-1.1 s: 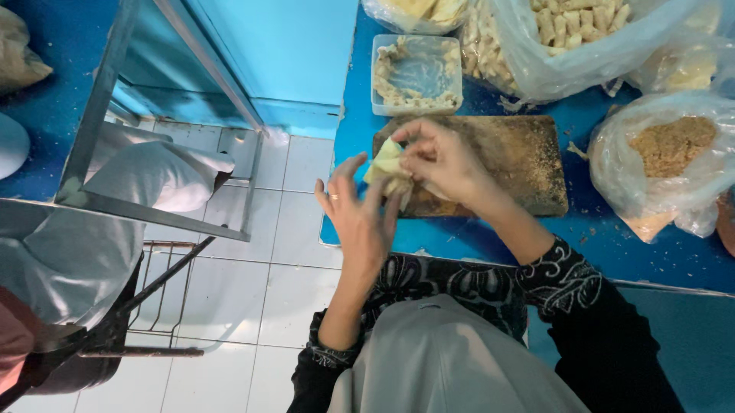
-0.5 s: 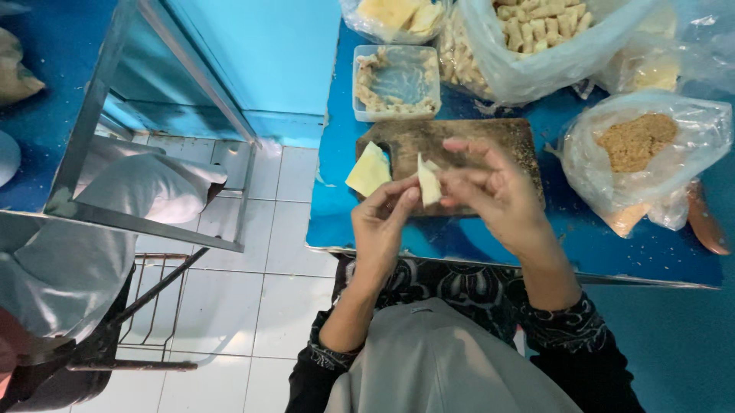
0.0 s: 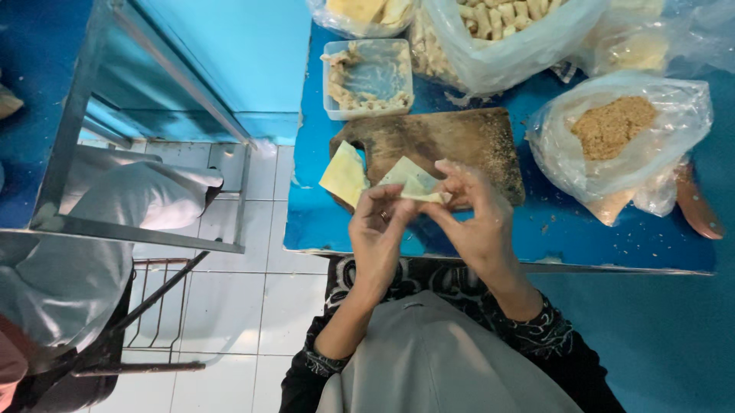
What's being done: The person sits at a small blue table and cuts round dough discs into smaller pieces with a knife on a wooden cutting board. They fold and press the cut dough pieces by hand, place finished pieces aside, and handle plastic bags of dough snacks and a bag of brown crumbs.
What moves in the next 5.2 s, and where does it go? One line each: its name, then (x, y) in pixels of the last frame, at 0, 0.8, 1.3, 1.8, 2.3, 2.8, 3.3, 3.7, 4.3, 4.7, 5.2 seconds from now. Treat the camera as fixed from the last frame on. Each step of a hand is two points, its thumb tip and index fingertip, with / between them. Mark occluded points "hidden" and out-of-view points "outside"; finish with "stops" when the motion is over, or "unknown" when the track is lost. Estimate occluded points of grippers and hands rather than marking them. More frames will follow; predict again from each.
pale yellow dough wrapper piece: (424, 190) (427, 204) (431, 170) (385, 184) (390, 195) (390, 195) (401, 192) stops
thin translucent dough wrapper piece: hidden (418, 199) (337, 195) (350, 202) (341, 210) (346, 229) (321, 224) stops
left hand: (408, 204)/(399, 183) (408, 210)/(406, 204) (324, 208)/(323, 205) (331, 214)/(329, 211) (322, 222)/(319, 220) (329, 207)/(303, 190) (392, 214)/(389, 197) (406, 213)/(393, 193) (399, 212)/(387, 191) (400, 217)/(389, 196) (404, 218)/(389, 196)
right hand: (421, 205)/(440, 162) (441, 201)/(451, 163) (434, 187)/(442, 159) (390, 207)/(386, 158) (416, 175)/(420, 133) (422, 191)/(416, 159) (420, 193)/(418, 162) (416, 128)/(378, 101) (373, 71)/(351, 79) (426, 177)/(383, 163) (454, 205)/(432, 176)

